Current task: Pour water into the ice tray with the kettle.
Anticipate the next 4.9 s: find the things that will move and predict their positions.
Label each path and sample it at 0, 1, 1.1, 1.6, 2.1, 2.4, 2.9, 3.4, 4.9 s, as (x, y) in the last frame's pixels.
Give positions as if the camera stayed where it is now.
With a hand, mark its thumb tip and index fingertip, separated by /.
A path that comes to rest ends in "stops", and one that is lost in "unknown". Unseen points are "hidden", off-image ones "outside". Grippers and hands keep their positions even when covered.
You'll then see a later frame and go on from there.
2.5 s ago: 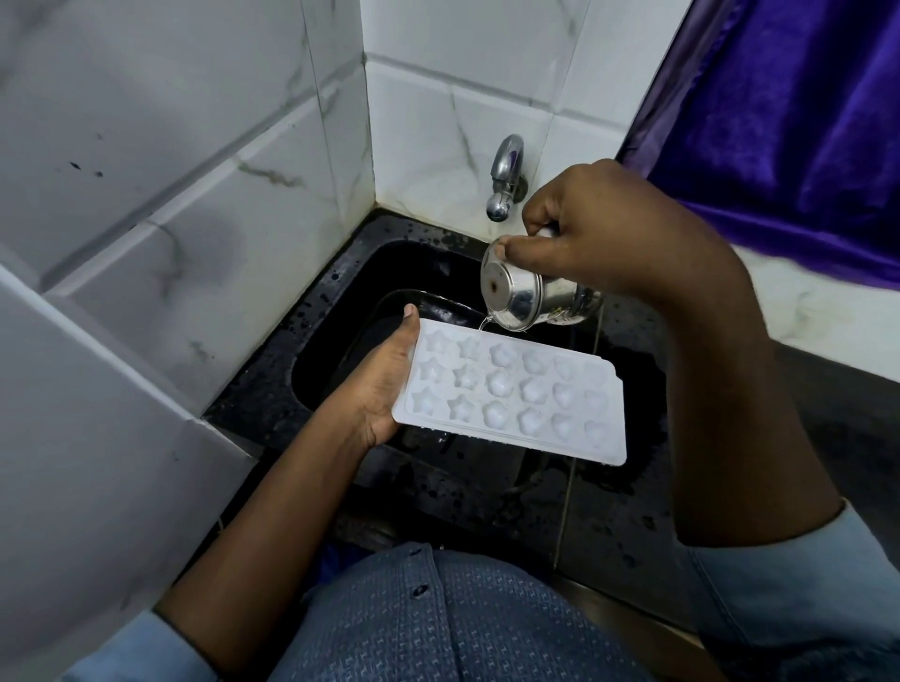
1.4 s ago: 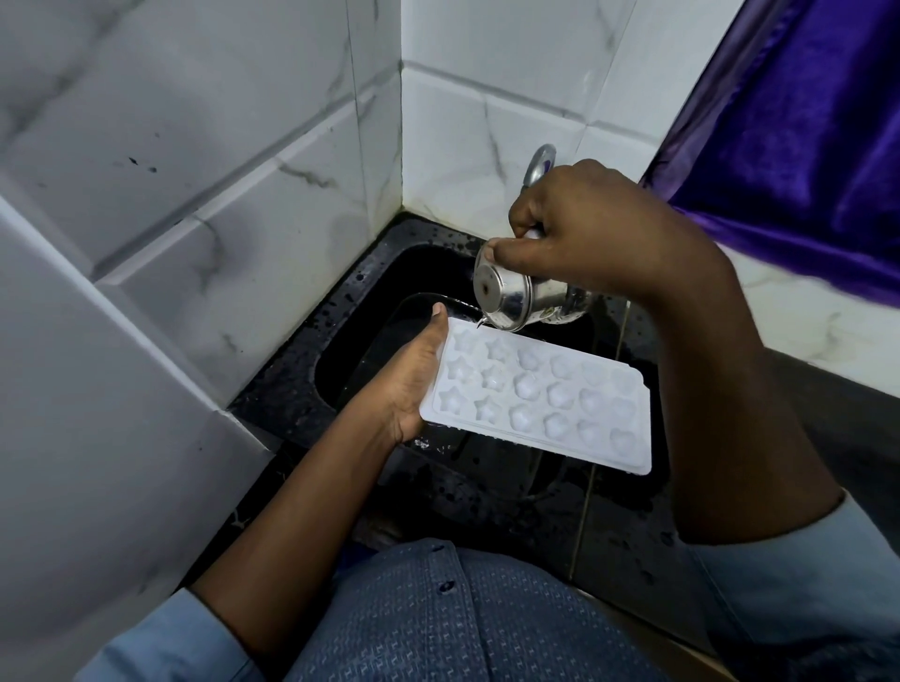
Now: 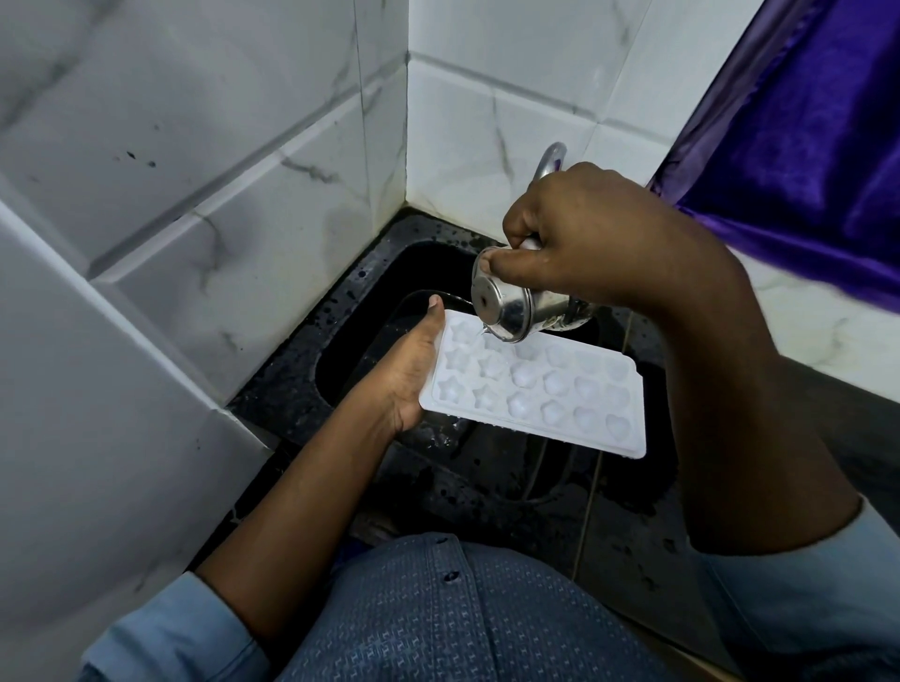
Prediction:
white ice cube tray: (536, 382) (523, 370) (523, 369) (520, 367) (515, 365) (506, 356) (506, 359) (507, 358) (497, 361)
small steel kettle: (541, 302) (547, 306) (547, 305) (553, 298) (561, 300) (563, 301) (559, 300) (558, 303) (573, 317)
round steel kettle lid: (498, 297) (506, 302) (505, 301) (514, 293) (524, 294) (525, 295) (523, 294) (520, 297) (535, 312)
left hand: (435, 293)/(485, 327) (419, 285)/(471, 324) (418, 285)/(471, 324) (420, 284)/(473, 324) (415, 285)/(463, 324) (405, 282)/(455, 319) (407, 284)/(456, 323) (407, 282)/(456, 319) (398, 286)/(449, 322)
right hand: (494, 255)/(553, 264) (501, 263)/(556, 267) (499, 263)/(554, 267) (507, 256)/(561, 261) (516, 260)/(577, 264) (516, 261)/(575, 266) (516, 258)/(571, 260) (511, 261)/(569, 261) (521, 271)/(572, 272)

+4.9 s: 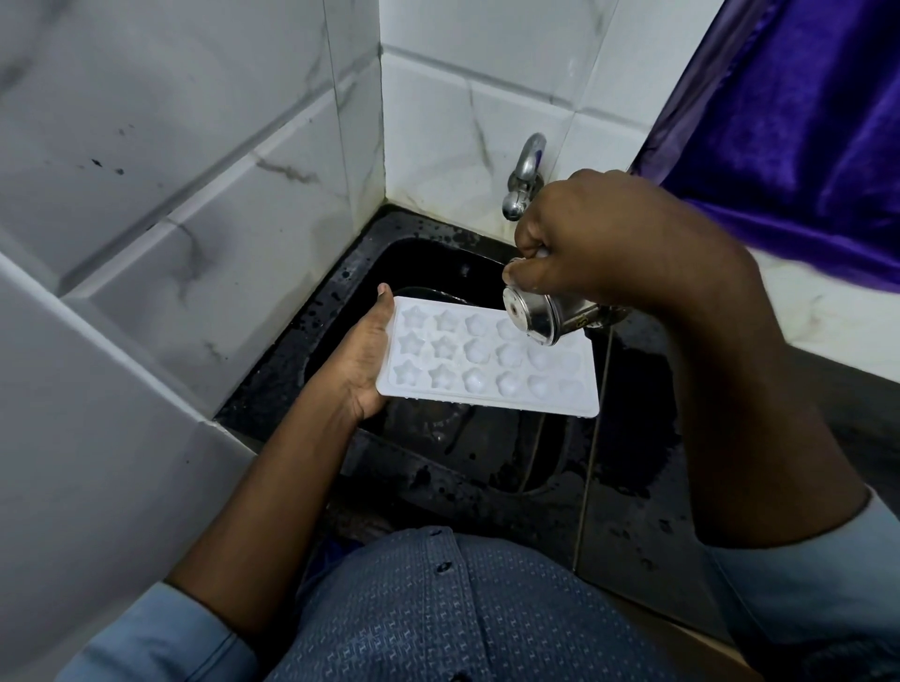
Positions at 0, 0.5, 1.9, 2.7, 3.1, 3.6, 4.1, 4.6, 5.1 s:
white ice cube tray: (489, 356) (488, 355) (571, 393) (640, 453) (636, 454) (625, 455) (608, 456) stops
small steel kettle: (565, 309) (570, 309) (744, 359) (796, 445) (760, 459) (712, 474) (655, 420) (582, 395) (555, 403)
round steel kettle lid: (527, 307) (532, 304) (719, 339) (782, 421) (753, 437) (712, 451) (668, 401) (596, 387) (575, 395)
left hand: (385, 286)/(438, 319) (385, 284)/(439, 318) (483, 315)/(514, 356) (572, 378)/(585, 414) (574, 383)/(582, 412) (570, 374)/(584, 422) (656, 381)/(627, 357) (592, 437)/(589, 362) (562, 436)/(567, 383)
right hand: (510, 266)/(562, 264) (520, 264)/(575, 262) (763, 303)/(795, 360) (836, 404)/(862, 466) (799, 426)/(821, 484) (759, 443)/(752, 493) (710, 403)/(703, 442) (640, 331)/(642, 360) (523, 309)/(544, 359)

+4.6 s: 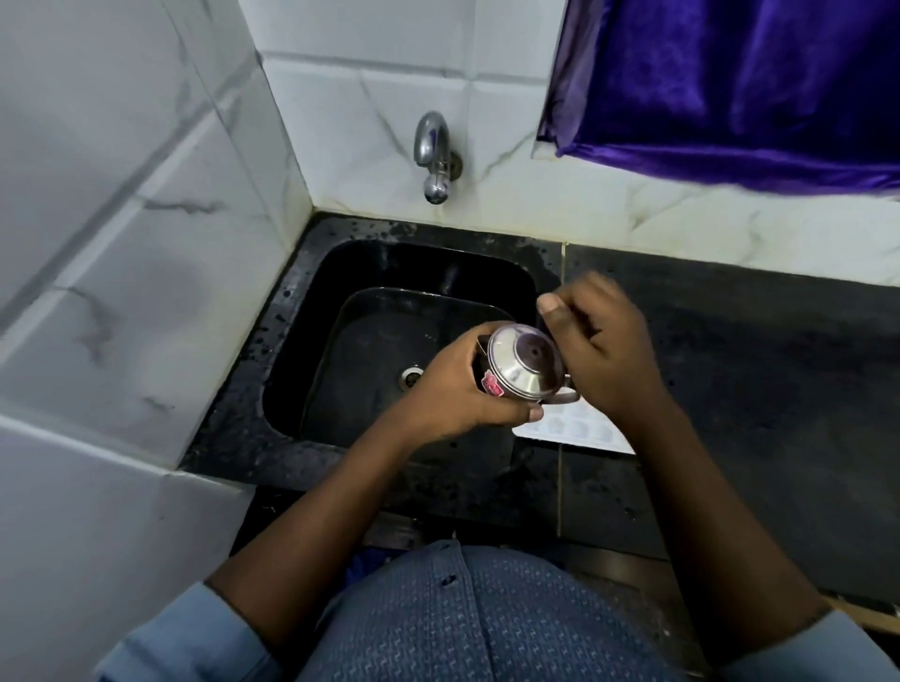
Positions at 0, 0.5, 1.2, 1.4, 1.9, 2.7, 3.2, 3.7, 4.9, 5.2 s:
small steel kettle: (515, 370) (488, 384) (464, 377) (467, 377) (468, 379) (435, 361) (439, 374) (432, 362) (444, 363) (432, 340)
round steel kettle lid: (527, 359) (492, 376) (466, 371) (471, 374) (471, 376) (445, 347) (445, 360) (431, 346) (450, 347) (474, 321)
left hand: (531, 409)/(517, 336) (500, 415)/(497, 362) (483, 402)/(474, 337) (480, 404)/(476, 344) (475, 410)/(478, 357) (462, 402)/(455, 342) (455, 414)/(454, 354) (452, 405)/(448, 353) (462, 402)/(457, 351) (445, 379)/(436, 309)
right hand: (550, 296)/(559, 324) (419, 303)/(461, 345) (373, 320)/(438, 338) (384, 329)/(446, 335) (388, 329)/(449, 335) (423, 384)/(414, 328) (427, 386)/(415, 340) (412, 373)/(413, 330) (440, 330)/(444, 324) (467, 265)/(495, 302)

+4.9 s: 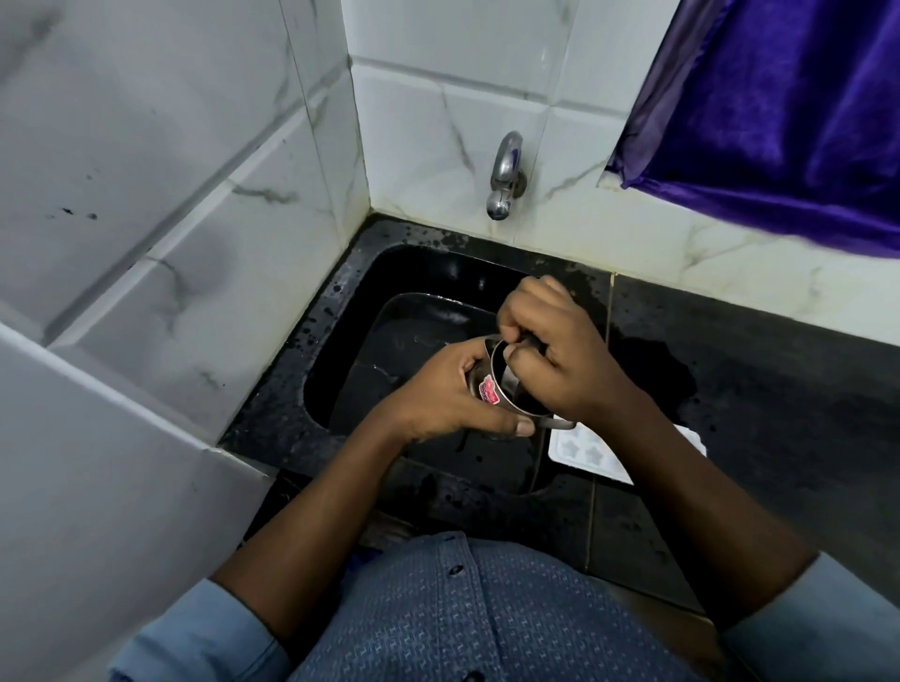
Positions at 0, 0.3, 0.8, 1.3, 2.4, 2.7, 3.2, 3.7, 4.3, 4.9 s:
small steel kettle: (506, 380) (497, 354) (464, 262) (474, 239) (486, 230) (487, 234) (487, 241) stops
round steel kettle lid: (525, 366) (552, 343) (569, 280) (521, 230) (520, 227) stops
left hand: (521, 420)/(520, 369) (507, 396)/(503, 325) (483, 295)/(457, 242) (489, 269)/(457, 225) (501, 256)/(470, 220) (502, 263)/(474, 224) (501, 268)/(474, 228) stops
right hand: (517, 347)/(520, 342) (554, 287)/(574, 326) (558, 236)/(552, 243) (502, 188)/(507, 217) (494, 197)/(507, 202) (498, 199)/(509, 207) (496, 199)/(507, 208) (496, 198)/(509, 207) stops

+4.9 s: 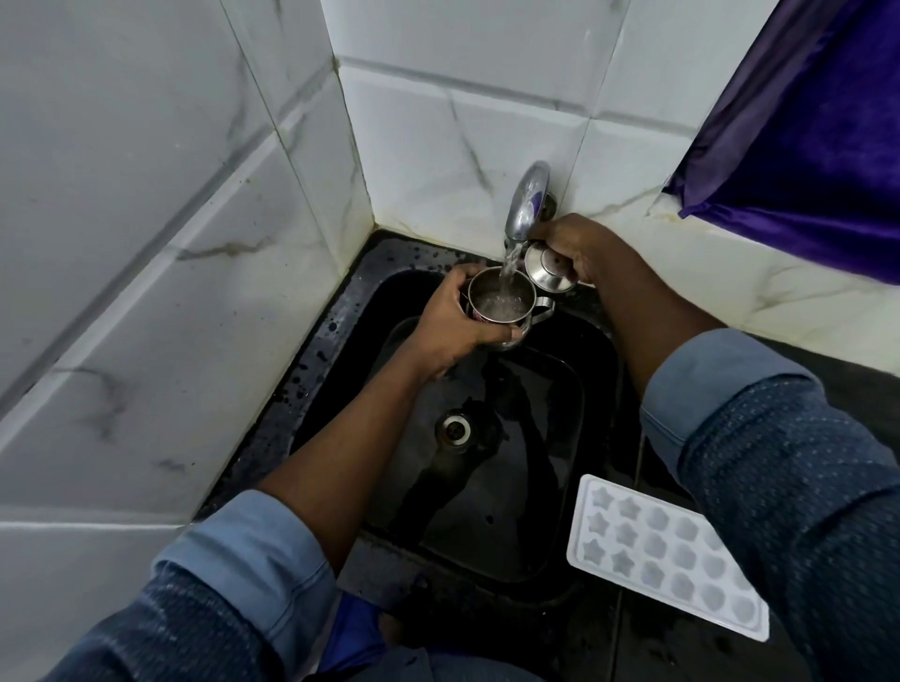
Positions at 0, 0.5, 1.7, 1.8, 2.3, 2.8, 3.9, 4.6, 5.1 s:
small steel kettle: (501, 300) (502, 299) (497, 312) (498, 321) (511, 392) (495, 434) (643, 503) (786, 593) (853, 617)
round steel kettle lid: (551, 266) (552, 265) (564, 292) (579, 290) (525, 375) (499, 422) (657, 484) (805, 570) (883, 601)
left hand: (515, 339)/(484, 283) (514, 339)/(486, 283) (509, 353)/(483, 293) (509, 365)/(489, 302) (520, 434)/(499, 357) (517, 480)/(495, 392) (670, 564)/(644, 452) (599, 466)/(598, 486) (596, 506)/(591, 519)
right hand: (518, 232)/(540, 247) (520, 231)/(539, 248) (574, 240)/(551, 272) (589, 244)/(573, 271) (499, 330)/(503, 349) (476, 377)/(502, 394) (718, 474)/(676, 491) (891, 561)/(881, 639) outside

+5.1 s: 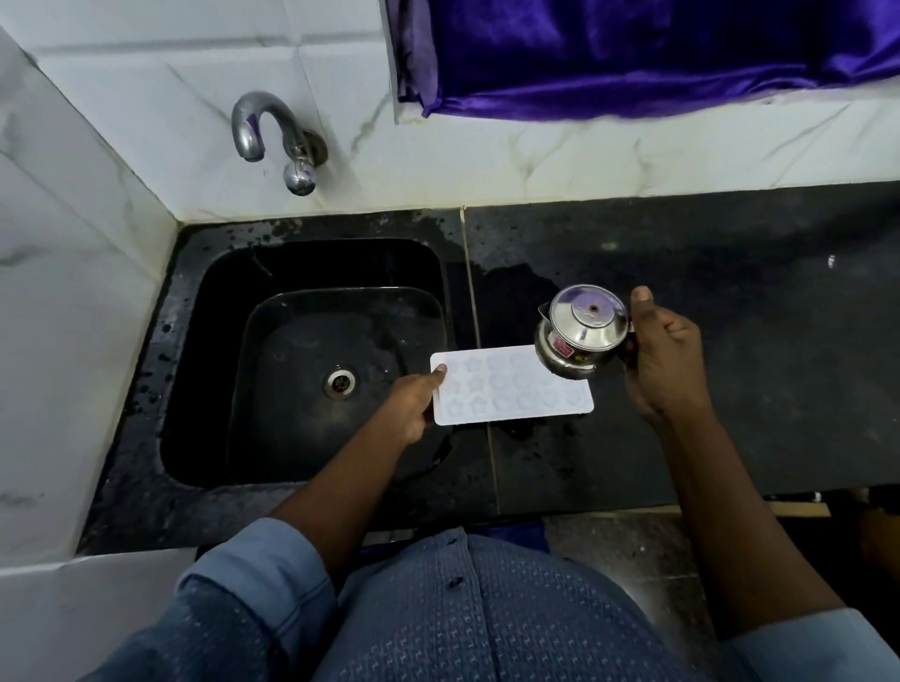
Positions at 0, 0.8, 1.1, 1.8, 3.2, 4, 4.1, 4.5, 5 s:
white ice cube tray: (510, 384) (451, 369) (396, 350) (318, 351) (315, 356) (313, 360) (312, 361) (302, 356) (308, 352)
small steel kettle: (579, 336) (515, 318) (440, 282) (334, 297) (414, 272) (445, 277) (449, 277) (460, 289) (457, 300)
round steel kettle lid: (589, 315) (521, 297) (439, 260) (313, 283) (395, 253) (428, 258) (433, 260) (444, 271) (441, 286)
left hand: (447, 374)/(451, 387) (355, 356)/(392, 361) (281, 333)/(329, 340) (181, 351)/(246, 346) (174, 351)/(238, 343) (173, 355)/(235, 345) (173, 354)/(235, 345) (166, 352)/(226, 342) (173, 349)/(233, 341)
right hand: (636, 284)/(632, 336) (547, 271)/(553, 295) (450, 224)/(469, 249) (292, 234)/(361, 261) (387, 201)/(432, 232) (415, 207)/(461, 235) (426, 206)/(467, 238) (440, 217)/(475, 249) (442, 237)/(477, 273)

